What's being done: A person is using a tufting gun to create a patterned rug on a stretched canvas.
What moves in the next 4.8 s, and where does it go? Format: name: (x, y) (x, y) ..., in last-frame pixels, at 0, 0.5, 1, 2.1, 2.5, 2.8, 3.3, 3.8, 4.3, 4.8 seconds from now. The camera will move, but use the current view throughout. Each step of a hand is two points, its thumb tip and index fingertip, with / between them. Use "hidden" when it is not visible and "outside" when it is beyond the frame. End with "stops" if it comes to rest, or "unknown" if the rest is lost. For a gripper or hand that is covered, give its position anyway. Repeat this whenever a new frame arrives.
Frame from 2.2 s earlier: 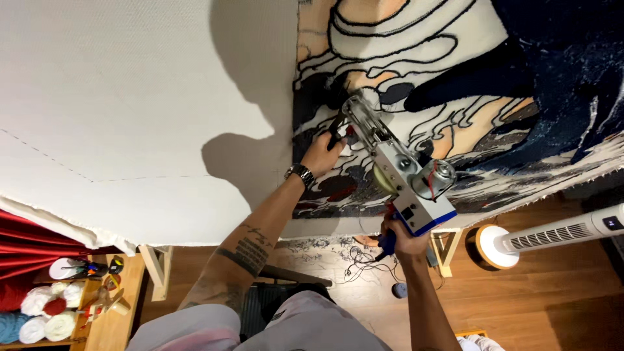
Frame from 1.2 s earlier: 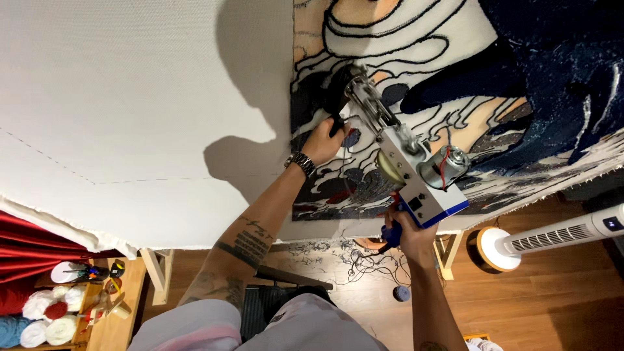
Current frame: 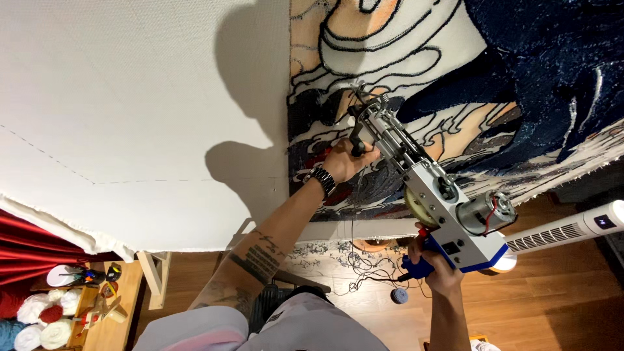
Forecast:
silver and blue tufting gun: (427, 190) (410, 197) (403, 194) (394, 174) (397, 167) (401, 161) (410, 157) (421, 175) (428, 192) (411, 194)
left hand: (375, 155)/(372, 155) (363, 178)/(354, 175) (361, 180)/(353, 179) (355, 155)/(348, 146) (360, 143)/(351, 143) (357, 135)/(356, 130) (369, 136)/(360, 124) (374, 150)/(373, 145) (380, 170)/(375, 168) (371, 180)/(365, 177)
right hand: (425, 250)/(420, 224) (413, 256)/(408, 234) (409, 252)/(405, 231) (388, 221)/(388, 215) (389, 219)/(393, 216) (391, 214)/(393, 213) (401, 213)/(398, 191) (419, 238)/(416, 217) (430, 258)/(423, 231) (417, 254)/(408, 231)

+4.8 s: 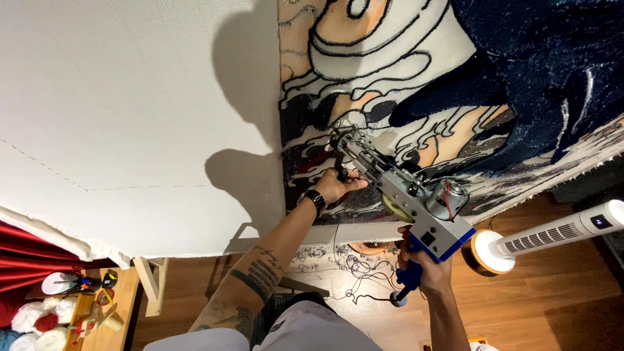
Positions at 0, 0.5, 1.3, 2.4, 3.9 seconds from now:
silver and blue tufting gun: (404, 196) (399, 191) (386, 176) (393, 169) (422, 190)
left hand: (365, 183)/(359, 180) (362, 184)/(358, 180) (344, 158)/(342, 153) (351, 139)/(349, 135) (372, 160)/(369, 159)
right hand: (409, 256)/(401, 233) (406, 250)/(398, 228) (382, 220)/(383, 230) (388, 214)/(387, 211) (419, 251)/(416, 232)

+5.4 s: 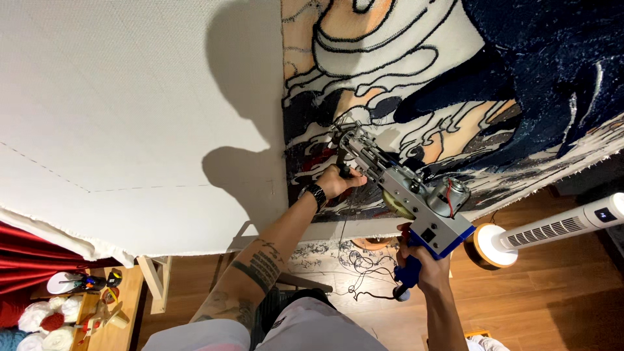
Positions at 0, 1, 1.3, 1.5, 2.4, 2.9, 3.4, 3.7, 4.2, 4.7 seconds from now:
silver and blue tufting gun: (405, 194) (391, 171) (391, 169) (393, 163) (402, 154) (412, 166) (429, 188) (429, 190) (410, 192) (406, 190)
left hand: (365, 180)/(358, 180) (355, 152)/(347, 144) (356, 148)/(347, 140) (346, 138)/(340, 146) (363, 136)/(350, 127) (366, 139)/(364, 134) (381, 159)/(375, 155) (380, 167)/(371, 162) (369, 179)/(357, 173) (370, 178)/(357, 171)
right hand: (409, 247)/(408, 228) (385, 216)/(383, 208) (386, 215)/(386, 207) (388, 213)/(388, 206) (399, 210)/(396, 198) (407, 221)/(406, 207) (428, 249)/(429, 219) (428, 251)/(426, 221) (415, 250)/(406, 227) (413, 244)/(409, 221)

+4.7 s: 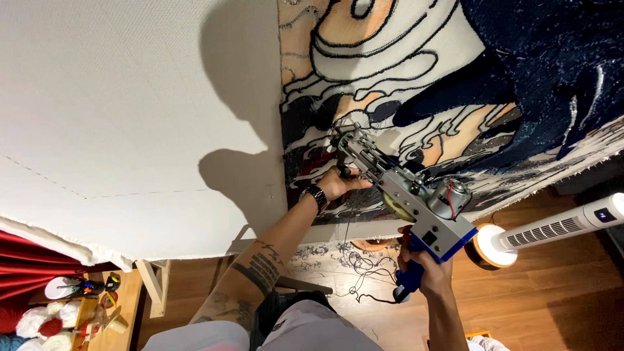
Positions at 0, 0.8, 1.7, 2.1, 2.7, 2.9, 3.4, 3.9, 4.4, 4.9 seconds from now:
silver and blue tufting gun: (405, 196) (394, 177) (399, 171) (411, 196) (417, 202) (414, 202) (407, 198) (398, 182) (393, 175) (397, 171)
left hand: (367, 184)/(355, 176) (357, 156)/(351, 151) (360, 152)/(355, 142) (364, 172)/(364, 168) (374, 183)/(365, 181) (371, 185)/(362, 186) (368, 184)/(356, 183) (361, 163)/(357, 158) (357, 152)/(351, 146) (356, 137)/(346, 143)
right hand: (412, 252)/(408, 228) (390, 229)/(388, 216) (394, 228)/(393, 218) (413, 256)/(410, 230) (423, 265)/(421, 235) (420, 263)/(420, 236) (415, 258)/(412, 230) (398, 236)/(396, 217) (388, 224)/(388, 221) (394, 222)/(392, 214)

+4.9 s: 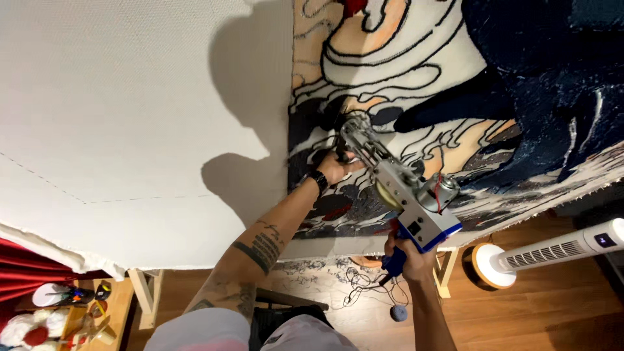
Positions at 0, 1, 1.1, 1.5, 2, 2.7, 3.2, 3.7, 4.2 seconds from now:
silver and blue tufting gun: (399, 186) (410, 171) (410, 174) (425, 192) (440, 209) (465, 214) (470, 225) (464, 225) (440, 219)
left hand: (358, 152)/(348, 157) (369, 147)/(360, 135) (365, 148)/(357, 137) (381, 168)/(375, 169) (392, 181)/(375, 189) (349, 145)/(352, 125) (347, 101)/(345, 98) (337, 108)/(334, 106) (365, 180)/(358, 173)
right hand: (396, 237)/(393, 229) (405, 237)/(402, 216) (408, 240)/(404, 217) (427, 260)/(432, 228) (442, 274)/(441, 241) (454, 269)/(460, 253) (462, 283)/(467, 265) (456, 287)/(464, 268) (438, 285)/(445, 263)

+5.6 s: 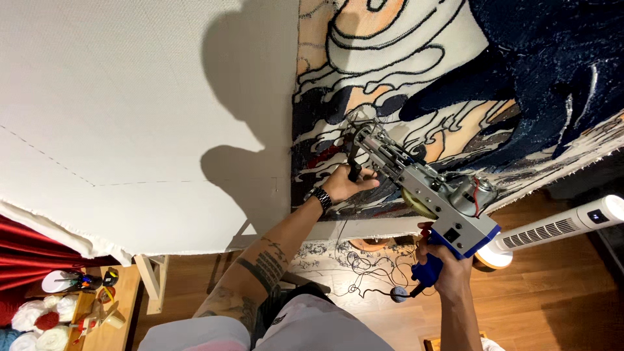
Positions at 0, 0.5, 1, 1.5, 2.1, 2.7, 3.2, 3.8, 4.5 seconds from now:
silver and blue tufting gun: (425, 191) (416, 186) (409, 180) (374, 181) (368, 173) (366, 175) (370, 175) (390, 176) (393, 171)
left hand: (375, 183)/(376, 176) (369, 182)/(368, 168) (365, 168)/(361, 159) (338, 153)/(339, 157) (322, 132)/(308, 145) (321, 129)/(306, 141) (323, 132)/(306, 143) (332, 142)/(314, 155) (333, 146)/(320, 158)
right hand: (428, 247)/(434, 220) (419, 241)/(422, 218) (407, 226)/(409, 217) (369, 239)/(386, 229) (351, 218)/(360, 224) (353, 221)/(350, 233) (357, 225)/(355, 231) (378, 223)/(382, 221) (380, 220)/(385, 223)

